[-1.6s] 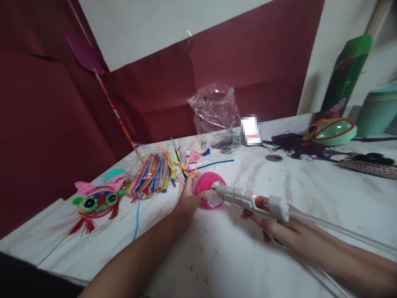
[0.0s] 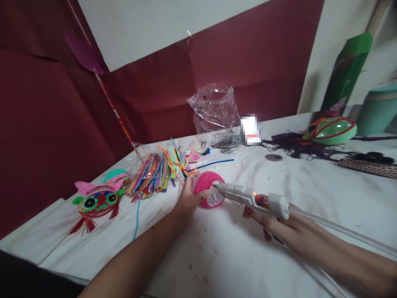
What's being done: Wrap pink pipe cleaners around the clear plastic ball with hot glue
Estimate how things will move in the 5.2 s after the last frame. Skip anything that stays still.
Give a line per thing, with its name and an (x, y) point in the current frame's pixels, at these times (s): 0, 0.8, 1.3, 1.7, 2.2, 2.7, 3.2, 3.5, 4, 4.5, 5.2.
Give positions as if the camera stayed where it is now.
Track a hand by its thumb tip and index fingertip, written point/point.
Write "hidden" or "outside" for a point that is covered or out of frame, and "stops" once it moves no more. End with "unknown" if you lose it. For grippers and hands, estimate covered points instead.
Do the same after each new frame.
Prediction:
white hot glue gun: (256, 201) (257, 195) (260, 192) (255, 196) stops
right hand: (252, 211)/(245, 217) (255, 207)/(249, 215) (258, 204)/(254, 208) (268, 204)/(267, 203) (252, 208)/(247, 215) (256, 211)/(255, 222) (258, 210)/(253, 219) (258, 210)/(254, 220) (259, 212)/(255, 220) stops

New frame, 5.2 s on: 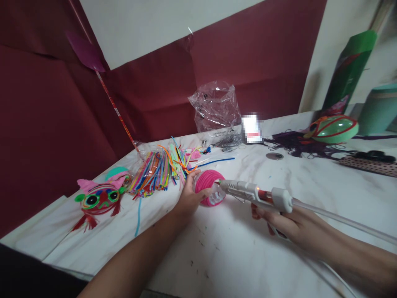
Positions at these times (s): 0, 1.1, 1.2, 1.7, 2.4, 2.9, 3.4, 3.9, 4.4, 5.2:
white hot glue gun: (258, 195) (259, 193) (259, 194) (260, 193) (260, 193) (260, 192) (262, 191) (260, 191) (258, 188) (254, 181)
right hand: (258, 208)/(257, 219) (257, 208)/(255, 217) (259, 207)/(256, 218) (259, 207)/(256, 217) (260, 205)/(257, 217) (261, 208)/(256, 218) (262, 203)/(258, 214) (269, 201)/(272, 201) (242, 194)/(229, 192) (226, 198)/(216, 189)

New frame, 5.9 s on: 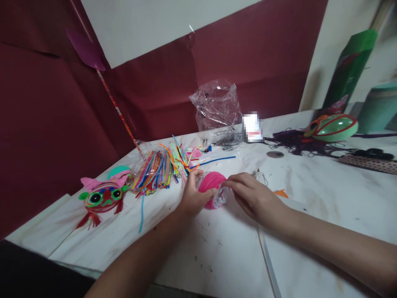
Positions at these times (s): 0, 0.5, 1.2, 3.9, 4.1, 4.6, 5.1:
clear plastic ball wrapped in pink: (213, 190) (213, 191) (212, 192) (163, 166) (154, 163) (159, 168) (176, 168)
pink pipe cleaner: hidden hidden hidden hidden hidden (142, 226) (204, 201)
left hand: (217, 191)/(204, 175) (216, 191)/(204, 175) (215, 194)/(205, 176) (172, 172)/(150, 155) (147, 158)/(146, 157) (152, 166)/(151, 162) (172, 170)/(165, 154)
right hand: (232, 191)/(221, 186) (237, 182)/(233, 183) (232, 194)/(233, 201) unknown

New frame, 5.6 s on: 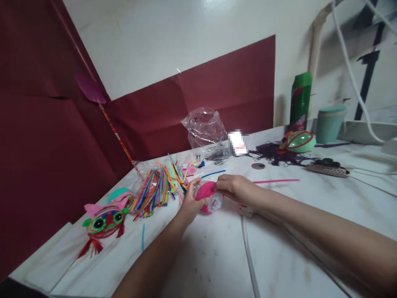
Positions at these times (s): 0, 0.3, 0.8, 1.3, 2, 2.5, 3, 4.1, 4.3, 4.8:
clear plastic ball wrapped in pink: (209, 198) (212, 201) (211, 202) (211, 202) (208, 201) (203, 197) (206, 197) (198, 194) (199, 195) (201, 197)
pink pipe cleaner: (264, 181) (259, 178) (264, 181) (263, 184) (238, 177) (221, 168) (248, 186) (192, 165) (195, 166) (192, 175)
left hand: (209, 199)/(201, 180) (213, 201)/(205, 183) (214, 203)/(206, 185) (213, 202)/(206, 185) (208, 200)/(203, 186) (201, 197)/(195, 184) (208, 203)/(199, 185) (189, 187)/(189, 186) (189, 187)/(194, 185) (190, 188)/(200, 188)
right hand: (216, 190)/(215, 194) (221, 195)/(219, 201) (219, 197)/(217, 201) (218, 197)/(216, 201) (219, 191)/(215, 193) (220, 191)/(216, 196) (217, 194)/(216, 198) (217, 197)/(211, 194) (217, 201)/(209, 199) (219, 205)/(204, 203)

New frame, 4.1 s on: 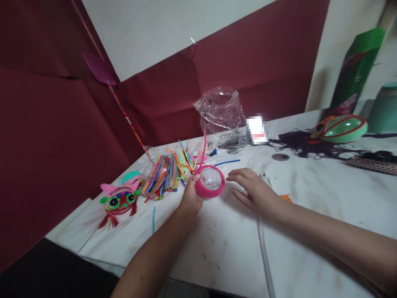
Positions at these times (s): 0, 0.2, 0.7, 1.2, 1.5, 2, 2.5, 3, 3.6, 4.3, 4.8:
clear plastic ball wrapped in pink: (210, 182) (211, 183) (212, 185) (213, 185) (209, 181) (209, 181) (210, 182) (209, 181) (217, 185) (221, 188) (220, 189)
pink pipe cleaner: (204, 151) (208, 153) (203, 162) (205, 157) (200, 161) (200, 156) (201, 157) (201, 151) (276, 167) (259, 172) (288, 146)
left hand: (200, 174)/(200, 173) (199, 174)/(205, 173) (200, 175)/(212, 176) (201, 173)/(212, 172) (196, 173)/(208, 172) (196, 172)/(208, 171) (197, 172)/(211, 170) (196, 172)/(205, 171) (220, 192)/(208, 171) (222, 191)/(210, 173) (222, 192)/(211, 175)
right hand: (232, 186)/(225, 183) (231, 191)/(222, 188) (233, 195)/(215, 192) (232, 191)/(216, 188) (236, 177)/(242, 183) (233, 184)/(232, 191) (236, 194)/(217, 193) (236, 177)/(241, 184) (228, 193)/(221, 172) (226, 193)/(223, 177) (231, 175)/(233, 182)

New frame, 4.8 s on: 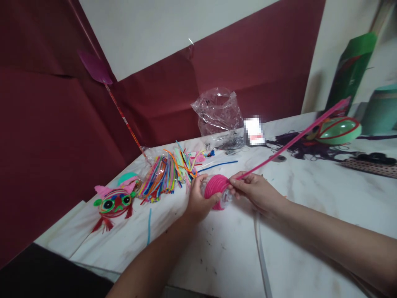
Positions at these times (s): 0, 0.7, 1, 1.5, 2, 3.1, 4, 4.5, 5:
pink pipe cleaner: (285, 148) (284, 155) (288, 157) (225, 152) (225, 151) (225, 154) (232, 165) (226, 156) (226, 154)
left hand: (219, 194)/(208, 176) (222, 196)/(210, 178) (220, 194)/(209, 178) (210, 184)/(204, 176) (210, 184)/(205, 176) (213, 185)/(208, 178) (217, 193)/(208, 179) (216, 188)/(208, 179) (207, 179)/(210, 180)
right hand: (228, 177)/(230, 184) (226, 182)/(229, 188) (226, 182)/(229, 188) (227, 184)/(230, 185) (223, 195)/(220, 181) (225, 194)/(220, 182) (226, 200)/(220, 183) (224, 198)/(221, 181) (224, 196)/(223, 178)

